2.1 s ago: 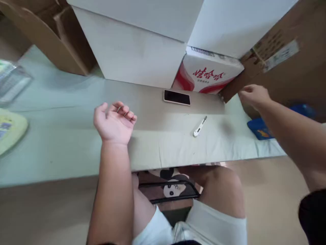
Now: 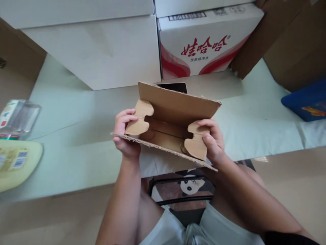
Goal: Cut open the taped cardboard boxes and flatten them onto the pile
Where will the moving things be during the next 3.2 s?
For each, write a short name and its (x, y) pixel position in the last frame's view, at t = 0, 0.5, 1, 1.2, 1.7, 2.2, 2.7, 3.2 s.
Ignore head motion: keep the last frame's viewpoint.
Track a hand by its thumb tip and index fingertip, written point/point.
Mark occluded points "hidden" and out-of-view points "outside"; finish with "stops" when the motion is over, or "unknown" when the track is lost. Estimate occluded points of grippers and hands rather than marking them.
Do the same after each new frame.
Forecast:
small brown cardboard box: (168, 126) (182, 124) (176, 132) (178, 132) (168, 107) (179, 105) (173, 133) (168, 142)
left hand: (104, 137)/(139, 123) (134, 120)/(133, 114) (136, 119)/(139, 112) (136, 120)/(141, 112) (110, 113)/(118, 114) (134, 120)/(156, 119) (128, 114)/(135, 109) (135, 125)/(126, 115)
right hand: (203, 135)/(197, 126) (205, 134)/(223, 106) (209, 137)/(197, 131) (208, 137)/(196, 132) (190, 144)/(176, 128) (199, 140)/(197, 116) (195, 148)/(186, 141) (193, 152)/(182, 144)

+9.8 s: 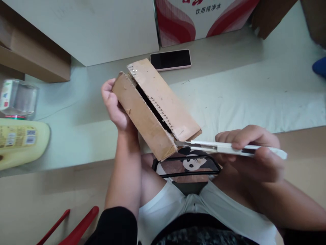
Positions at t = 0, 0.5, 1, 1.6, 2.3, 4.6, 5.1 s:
white utility knife: (232, 148) (231, 140) (227, 143) (229, 143) (229, 143) (221, 92) (219, 93)
left hand: (106, 93)/(113, 85) (116, 94)/(111, 88) (114, 93)/(111, 87) (115, 93)/(113, 86) (116, 92)/(112, 86) (109, 88)/(108, 84) unknown
right hand: (256, 151)/(236, 153) (276, 139)/(245, 144) (269, 143)/(237, 145) (278, 143)/(242, 144) (275, 144)/(240, 146) (205, 107)/(210, 98) (178, 140)/(173, 133)

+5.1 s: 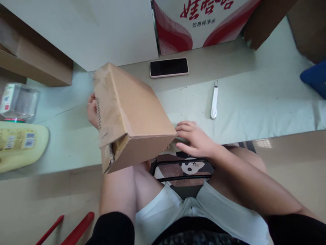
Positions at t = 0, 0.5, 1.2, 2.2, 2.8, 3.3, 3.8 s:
small brown cardboard box: (152, 112) (154, 107) (170, 94) (171, 92) (174, 97) (152, 100) (174, 126)
right hand: (175, 143)/(171, 137) (176, 141)/(170, 121) (180, 129)/(186, 112) (197, 114)/(200, 105) (217, 105)/(202, 104) (207, 115)/(197, 106) (211, 107)/(200, 108)

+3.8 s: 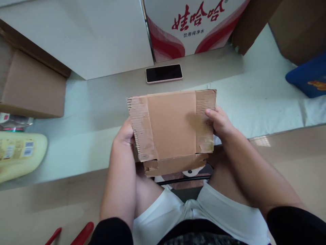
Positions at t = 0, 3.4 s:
small brown cardboard box: (172, 129) (238, 36)
right hand: (204, 110)/(195, 111) (252, 64)/(259, 71)

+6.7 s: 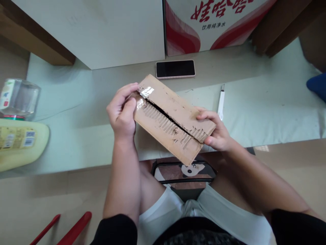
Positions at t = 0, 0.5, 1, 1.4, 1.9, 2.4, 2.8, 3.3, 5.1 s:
small brown cardboard box: (172, 119) (171, 120) (172, 120) (169, 119) (153, 89) (180, 58) (184, 93) (163, 111) (161, 119)
left hand: (132, 96)/(135, 91) (136, 96)/(137, 86) (137, 97)/(140, 88) (131, 96)/(136, 90) (117, 92)/(125, 94) (142, 95)/(159, 108) (156, 113)/(154, 118) (136, 106)/(127, 85) (140, 101)/(137, 88)
right hand: (200, 144)/(195, 120) (203, 139)/(196, 122) (203, 138)/(194, 121) (213, 129)/(193, 108) (185, 141)/(177, 113) (196, 127)/(194, 101) (218, 119)/(207, 110) (191, 142)/(188, 128) (200, 136)/(186, 133)

